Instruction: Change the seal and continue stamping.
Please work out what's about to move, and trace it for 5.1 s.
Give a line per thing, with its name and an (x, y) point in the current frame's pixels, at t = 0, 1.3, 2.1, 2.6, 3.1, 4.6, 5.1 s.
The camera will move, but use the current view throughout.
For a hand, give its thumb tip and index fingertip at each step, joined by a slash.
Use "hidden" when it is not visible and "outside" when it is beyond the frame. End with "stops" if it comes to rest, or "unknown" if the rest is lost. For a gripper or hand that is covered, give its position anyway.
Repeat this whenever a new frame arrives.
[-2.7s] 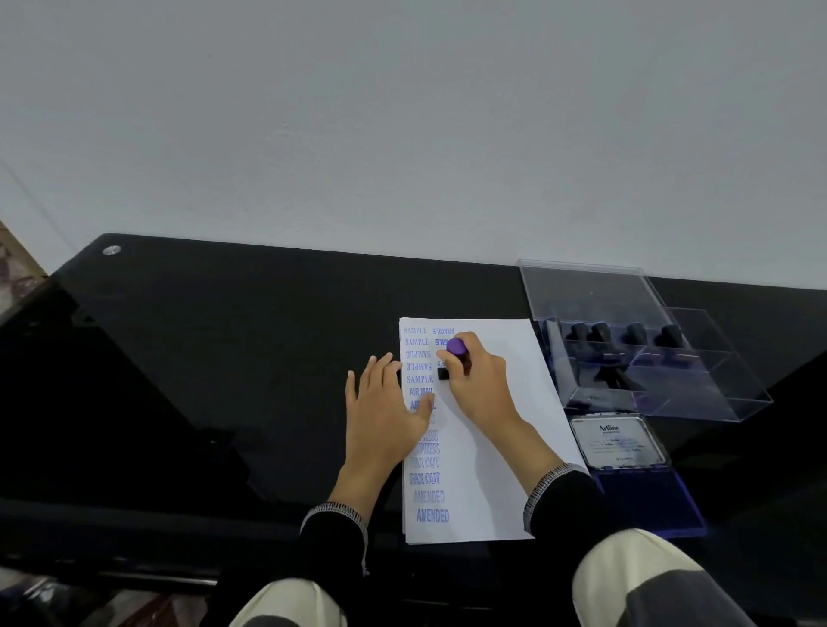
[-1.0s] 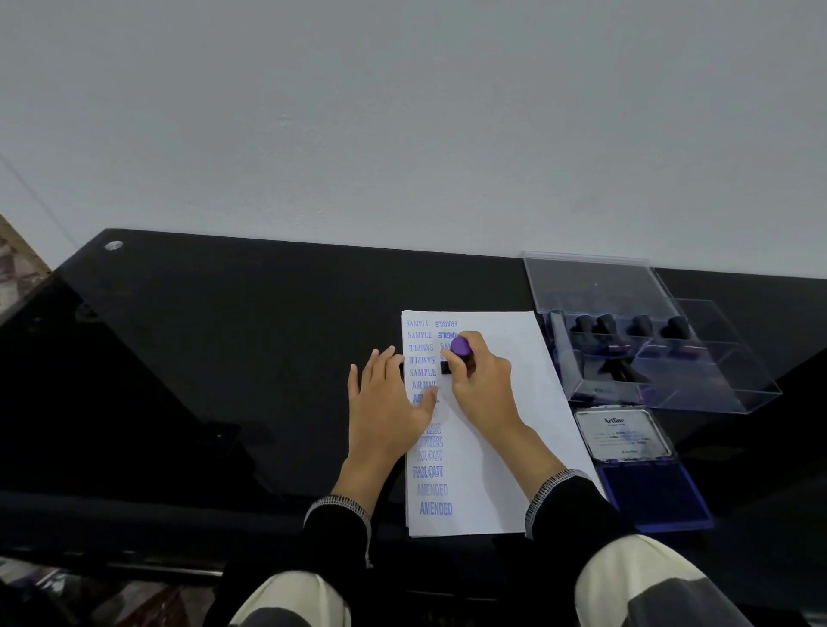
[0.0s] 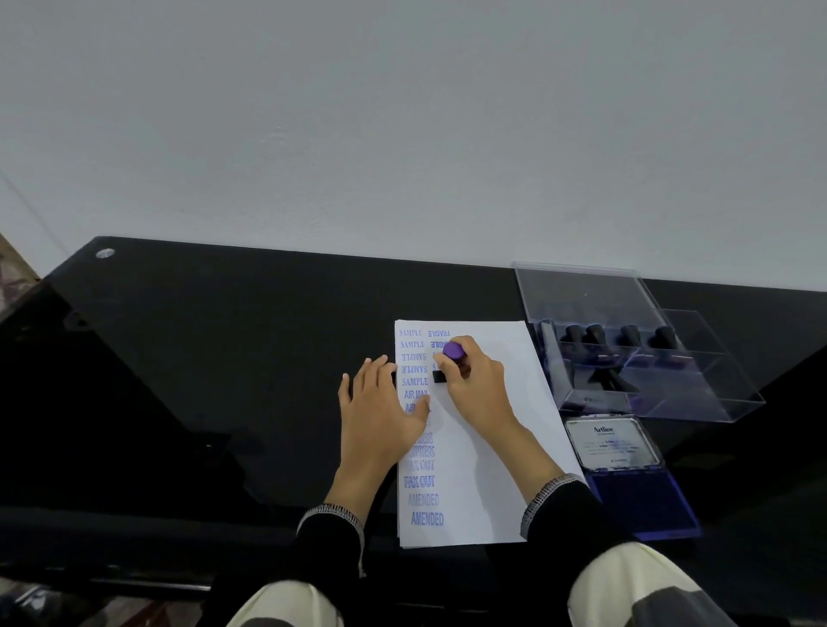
black rubber stamp with purple knob: (451, 362) (503, 365) (647, 367) (613, 370) hidden (633, 404) (633, 404)
black rubber stamp with purple knob: hidden hidden hidden hidden hidden (705, 369) (688, 458)
left hand: (423, 390)/(390, 359) (424, 394)/(411, 381) (503, 420)/(498, 410) (500, 421)/(499, 415) (500, 420)/(498, 414) (587, 390)/(576, 376) (640, 557)/(595, 451)
right hand: (438, 355)/(445, 347) (511, 360)/(510, 350) (635, 355)/(656, 354) (596, 376)/(614, 363) (583, 376)/(588, 374) (696, 374)/(695, 376) (668, 465)/(693, 421)

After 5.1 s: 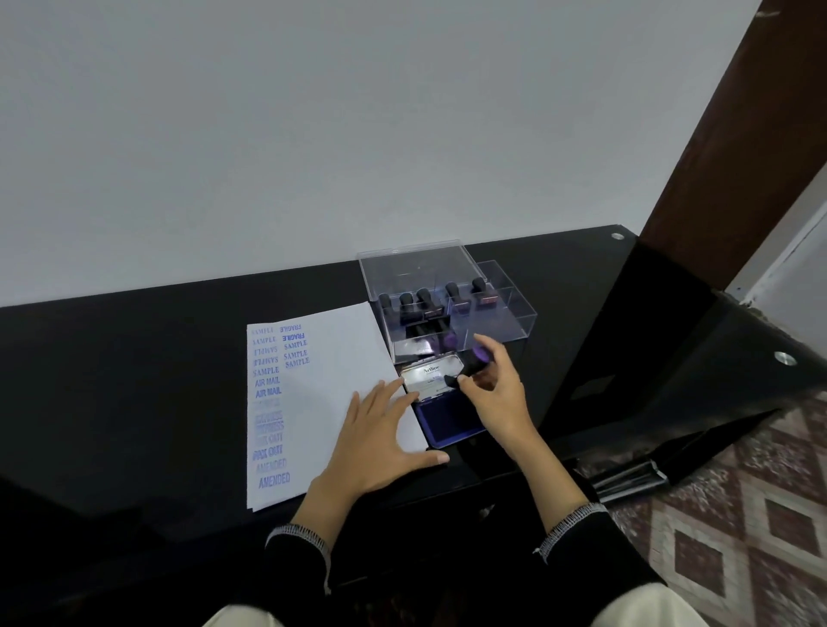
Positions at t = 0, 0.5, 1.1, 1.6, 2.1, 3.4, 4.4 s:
black rubber stamp with purple knob: (472, 367) (454, 394) (455, 399) stops
left hand: (446, 450)/(418, 386) (442, 443)/(417, 387) (443, 443)/(418, 387) (313, 394)/(270, 383) (312, 402)/(247, 397) (308, 399)/(268, 376) (308, 399)/(267, 375)
right hand: (460, 377)/(469, 339) (447, 394)/(443, 368) (455, 397)/(451, 374) (453, 402)/(449, 380) (446, 395)/(446, 380) stops

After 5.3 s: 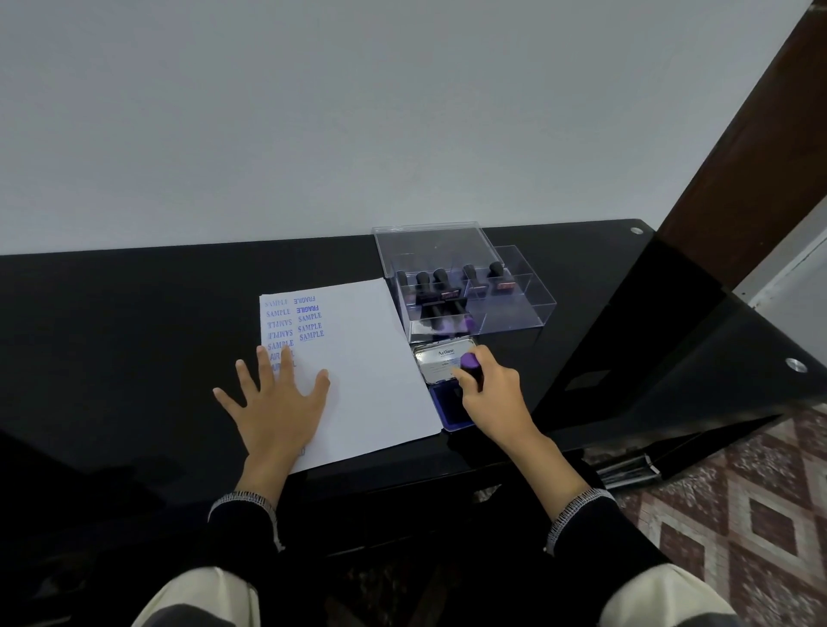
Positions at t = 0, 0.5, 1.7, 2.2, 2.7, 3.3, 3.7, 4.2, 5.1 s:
black rubber stamp with purple knob: (468, 374) (480, 395) (472, 400) (468, 390) (345, 328) (308, 327) stops
left hand: (322, 371)/(282, 345) (322, 371)/(282, 345) (321, 369)/(280, 345) (280, 376)/(278, 350) (287, 369)/(283, 346) (294, 363)/(287, 343) (294, 362)/(289, 345) (294, 362)/(289, 345) (294, 360)/(253, 331)
right hand: (462, 371)/(463, 363) (467, 393)/(470, 384) (465, 396)/(463, 387) (460, 386)/(460, 386) (346, 315)/(345, 312) (295, 323)/(305, 310) (297, 326)/(308, 312) stops

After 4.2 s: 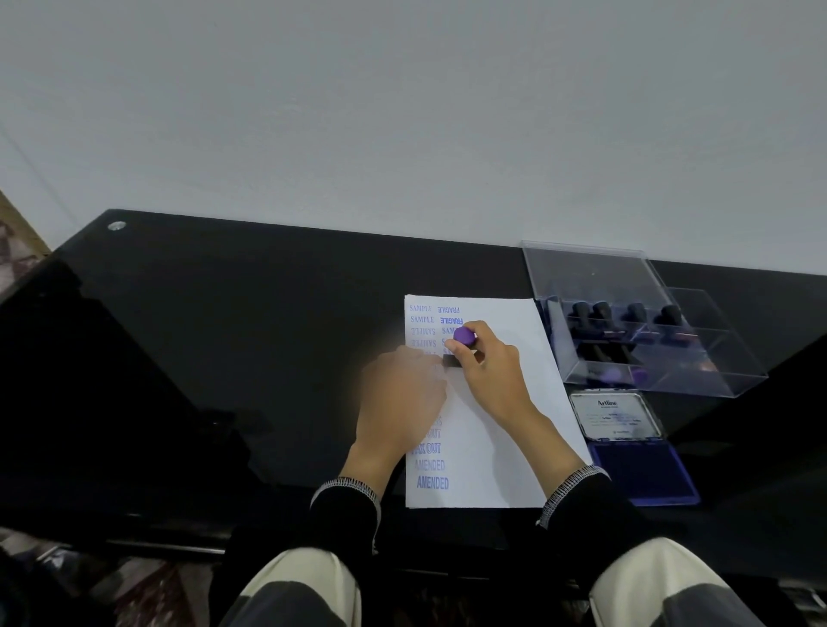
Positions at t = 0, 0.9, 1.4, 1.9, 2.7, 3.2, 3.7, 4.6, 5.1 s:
left hand: (440, 377)/(434, 356) (441, 374)/(401, 334) (441, 373)/(401, 334) (443, 374)/(403, 335) (413, 361)/(406, 370) (417, 368)/(406, 366) stops

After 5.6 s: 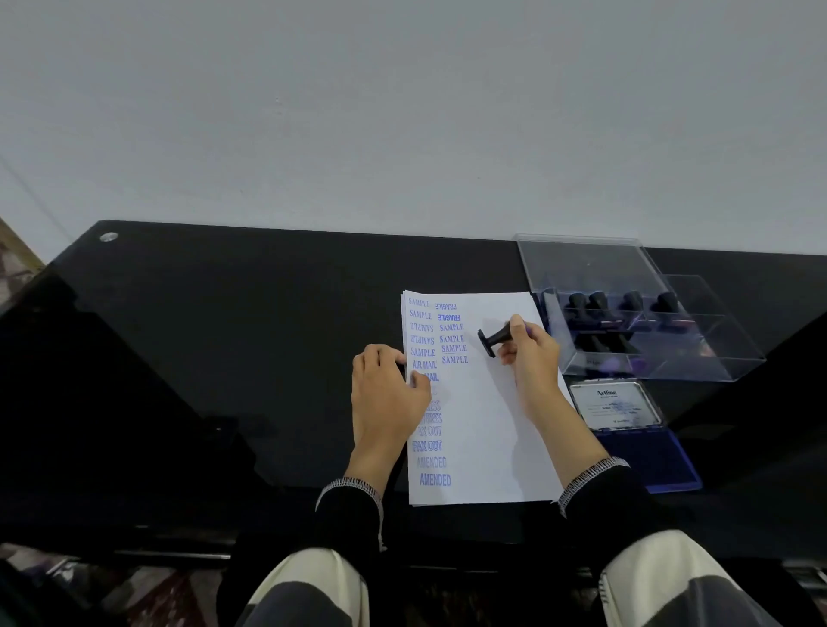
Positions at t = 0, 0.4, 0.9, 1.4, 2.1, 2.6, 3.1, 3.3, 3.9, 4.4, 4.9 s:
black rubber stamp with purple knob: (499, 337) (499, 336) (489, 331) (670, 412) (661, 436) (657, 431) (654, 436) (654, 436) (658, 435) (649, 427) (650, 435)
left hand: (417, 370)/(403, 365) (419, 370)/(404, 365) (419, 370)/(403, 360) (474, 389)/(472, 379) (572, 454)/(554, 413) (572, 454)/(552, 413) (501, 399)/(500, 379) (448, 381)/(426, 356) (430, 384)/(403, 362) stops
right hand: (514, 318)/(504, 331) (514, 318)/(503, 329) (493, 330)/(497, 321) (670, 413)/(671, 396) (651, 435)/(654, 419) (648, 433)/(652, 418) (647, 442)/(651, 419) (645, 443)/(649, 421) (650, 438)/(654, 420) (642, 435)/(645, 417) (645, 443)/(645, 420)

